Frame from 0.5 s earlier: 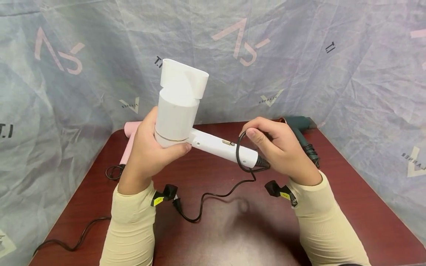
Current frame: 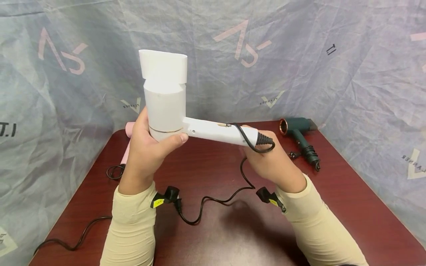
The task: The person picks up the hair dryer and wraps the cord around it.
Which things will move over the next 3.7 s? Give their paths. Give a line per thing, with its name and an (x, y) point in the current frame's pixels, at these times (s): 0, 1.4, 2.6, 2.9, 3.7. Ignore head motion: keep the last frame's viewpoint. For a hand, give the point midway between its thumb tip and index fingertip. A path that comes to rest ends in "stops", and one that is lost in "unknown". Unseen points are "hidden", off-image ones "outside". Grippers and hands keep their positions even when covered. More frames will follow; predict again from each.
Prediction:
white hair dryer with black cord: hidden (172, 110) (178, 125) (172, 116) (160, 104)

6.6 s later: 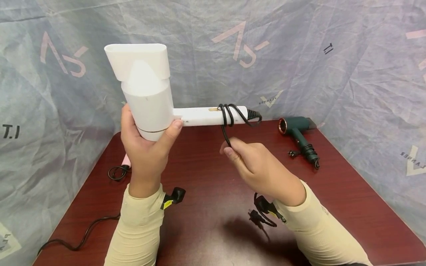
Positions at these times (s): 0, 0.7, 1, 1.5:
white hair dryer with black cord: (155, 105) (153, 104) (155, 106) (176, 109)
left hand: (164, 107) (159, 104) (160, 105) (175, 110)

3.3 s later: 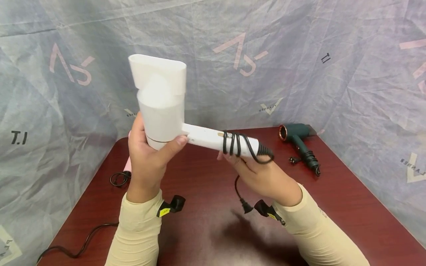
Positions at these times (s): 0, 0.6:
white hair dryer with black cord: (169, 120) (154, 112)
left hand: (176, 122) (164, 113)
right hand: (224, 160) (217, 167)

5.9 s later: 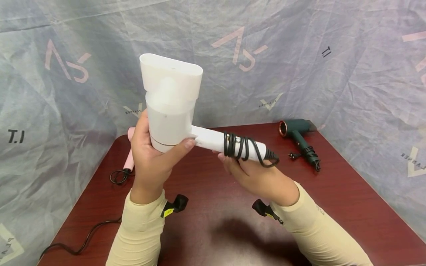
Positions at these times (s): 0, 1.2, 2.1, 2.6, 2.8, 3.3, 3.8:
white hair dryer with black cord: hidden (195, 117) (214, 131) (251, 135) (255, 139) (258, 137) (260, 134)

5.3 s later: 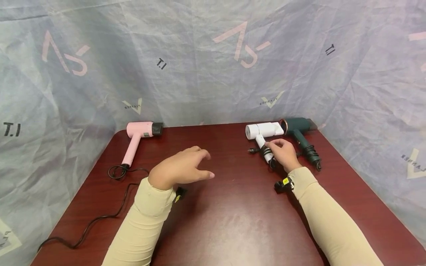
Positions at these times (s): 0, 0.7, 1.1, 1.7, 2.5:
pink hair dryer with black nozzle: (138, 132) (138, 132) (143, 132) (142, 120) (124, 73)
left hand: (210, 168) (143, 146) (136, 152) (139, 146) (160, 99)
right hand: (269, 143) (272, 142) (272, 144) (272, 144) (236, 134)

